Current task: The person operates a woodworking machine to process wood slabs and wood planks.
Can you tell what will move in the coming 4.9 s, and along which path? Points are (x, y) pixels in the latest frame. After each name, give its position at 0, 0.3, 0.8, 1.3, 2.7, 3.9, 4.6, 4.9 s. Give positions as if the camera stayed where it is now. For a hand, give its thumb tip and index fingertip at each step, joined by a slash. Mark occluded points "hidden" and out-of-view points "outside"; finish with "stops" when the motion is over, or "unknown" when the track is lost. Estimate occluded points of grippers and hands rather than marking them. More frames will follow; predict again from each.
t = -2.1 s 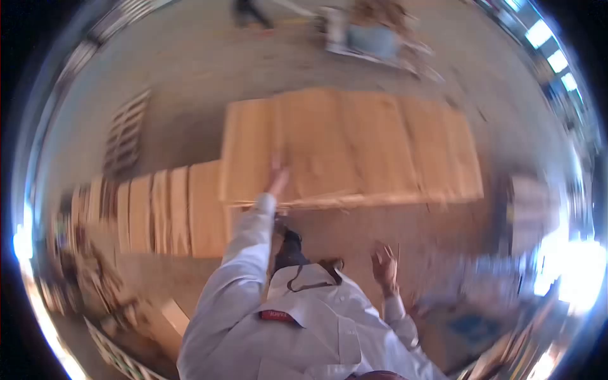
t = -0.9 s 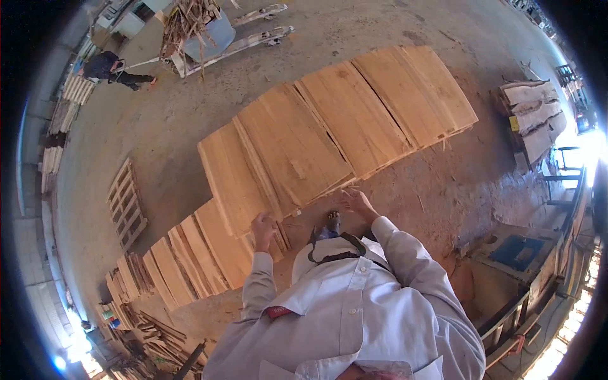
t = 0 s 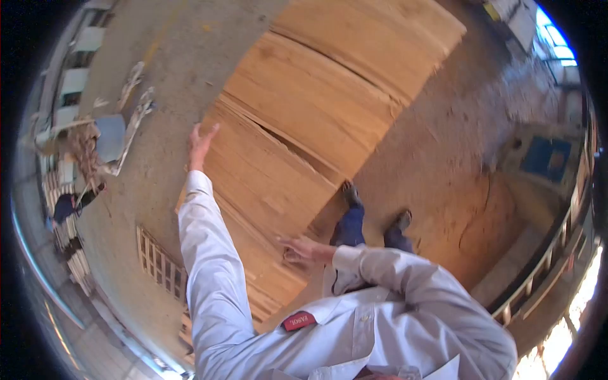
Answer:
short wide wood plank: (261, 182) (260, 156) (309, 126) (309, 126) hidden hidden hidden hidden
left hand: (216, 127)/(198, 124) (219, 106)/(198, 105) (271, 67)/(243, 66) (396, 91)/(375, 82) (540, 42)/(535, 38) (559, 65)/(553, 61) unknown
right hand: (277, 237)/(278, 241) (283, 218)/(285, 227) (369, 133)/(362, 139) (467, 136)/(458, 138) (553, 137)/(550, 137) unknown

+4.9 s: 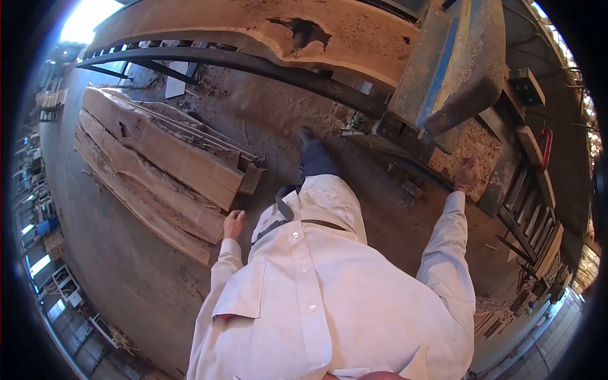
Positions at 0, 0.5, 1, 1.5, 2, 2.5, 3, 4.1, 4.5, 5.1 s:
long live-edge wood slab: (242, 21) (242, 21) (242, 21) (242, 21) (256, 18) (256, 15) (290, 17) (319, 31) (356, 44) (313, 39)
left hand: (244, 212)/(242, 213) (257, 222)/(257, 222) (274, 168)/(274, 167) (295, 68)/(295, 68) (303, 79)/(311, 61) (310, 79)/(312, 68) (349, 85)/(341, 87) (357, 94)/(349, 105) (351, 111)/(347, 118) (324, 206)/(317, 209)
right hand: (475, 156)/(468, 160) (473, 157)/(469, 160) (473, 158)/(466, 161) (479, 172)/(475, 176) (478, 174)/(473, 176) (472, 171)/(469, 175) (470, 165)/(466, 169) (478, 168)/(476, 165) (486, 182)/(483, 181) (475, 168)/(464, 160)

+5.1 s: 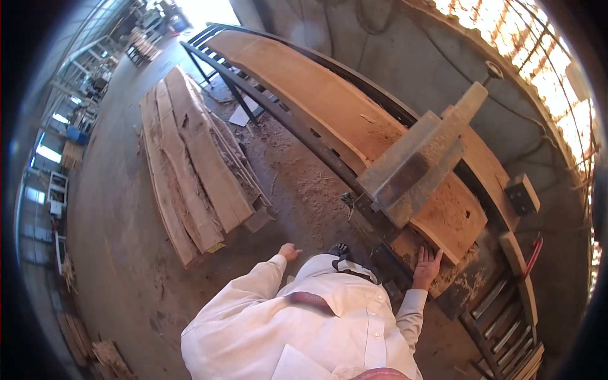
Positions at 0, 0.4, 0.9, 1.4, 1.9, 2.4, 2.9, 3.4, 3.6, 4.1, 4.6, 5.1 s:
long live-edge wood slab: (333, 109) (332, 109) (367, 129) (379, 135) (377, 135) (380, 130) (381, 133) (362, 130) (363, 127) (368, 134) (374, 140) (361, 132)
left hand: (302, 250)/(295, 251) (295, 262)/(291, 266) (300, 251)/(297, 253) (298, 261)/(294, 264) (311, 258)/(306, 259) (295, 263)/(289, 263) (327, 151)/(317, 142) (344, 133)/(331, 119) (345, 134)/(333, 119) unknown
right hand: (443, 251)/(436, 245) (442, 242)/(441, 237) (452, 250)/(449, 247) (462, 260)/(457, 257) (461, 263)/(457, 260) (467, 280)/(461, 281) (469, 273)/(480, 284) stops

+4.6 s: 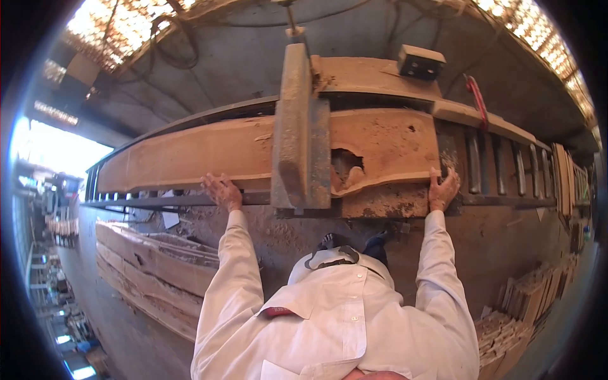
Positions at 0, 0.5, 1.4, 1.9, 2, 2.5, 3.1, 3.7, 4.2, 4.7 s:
long live-edge wood slab: (255, 152) (249, 149) (201, 156) (183, 156) (180, 153) (186, 159) (210, 152) (265, 143) (284, 143) (269, 147)
wood offcut with knot hole: hidden hidden (407, 178) (503, 177) (506, 174) stops
left hand: (225, 176)/(207, 174) (223, 176)/(206, 175) (224, 175)/(208, 173) (227, 174)/(210, 172) (226, 174)/(210, 172) (219, 179)/(210, 188) (252, 173)/(253, 179) (224, 169)/(230, 175) (236, 169)/(240, 175) (241, 173)/(246, 174)
right hand: (433, 170)/(451, 168) (441, 181)/(441, 178) (424, 203)/(420, 198) (516, 192)/(512, 189) (516, 187)/(512, 187) (442, 179)/(452, 174) (448, 174)/(460, 170) (441, 175)/(456, 169) (436, 171)/(448, 164) (435, 170)/(445, 165)

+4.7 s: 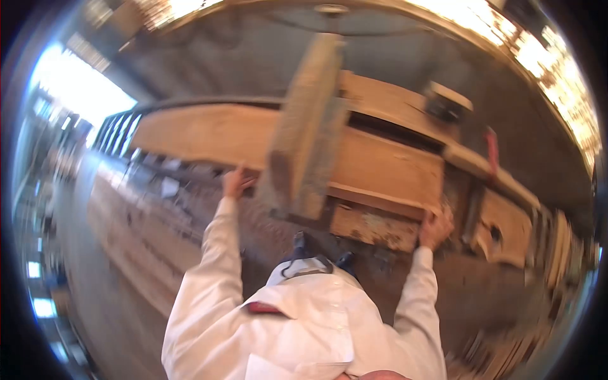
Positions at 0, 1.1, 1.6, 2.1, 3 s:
long live-edge wood slab: (275, 147) (260, 146) (278, 148) (310, 148) (300, 140)
left hand: (242, 164)/(247, 167) (225, 159)/(230, 170) (227, 159)/(231, 170) (228, 163)/(232, 163) (228, 160)/(233, 170)
right hand: (429, 209)/(440, 206) (425, 209)/(441, 208) (427, 211)/(442, 208) (432, 213)/(445, 211) (384, 200)/(373, 199)

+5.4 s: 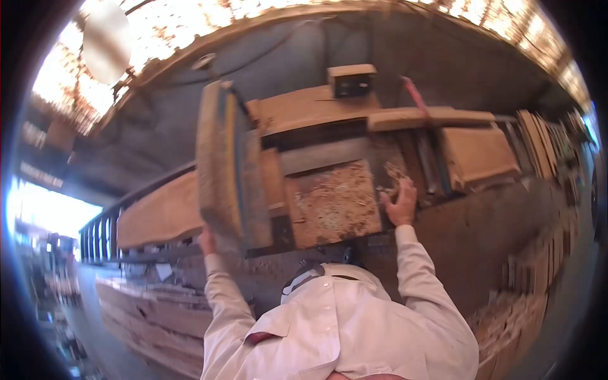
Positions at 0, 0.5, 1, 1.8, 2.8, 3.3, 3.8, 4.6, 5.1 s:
long live-edge wood slab: (181, 207) (217, 200) (233, 198) (227, 200) (247, 191) (229, 198) (261, 190) (272, 185) (243, 201)
left hand: (212, 226)/(210, 227) (186, 231)/(194, 233) (209, 227)/(213, 234) (190, 227)/(193, 230) (195, 225)/(200, 229) (193, 226)/(198, 232) (191, 227)/(197, 231) (196, 226)/(204, 231) (187, 230)/(196, 235)
right hand: (384, 194)/(403, 179) (383, 190)/(400, 178) (378, 184)/(392, 173) (373, 187)/(389, 174) (379, 185)/(392, 174) (379, 183)/(387, 175) (390, 189)/(391, 183) (399, 185)/(400, 180) (396, 185)/(401, 178)

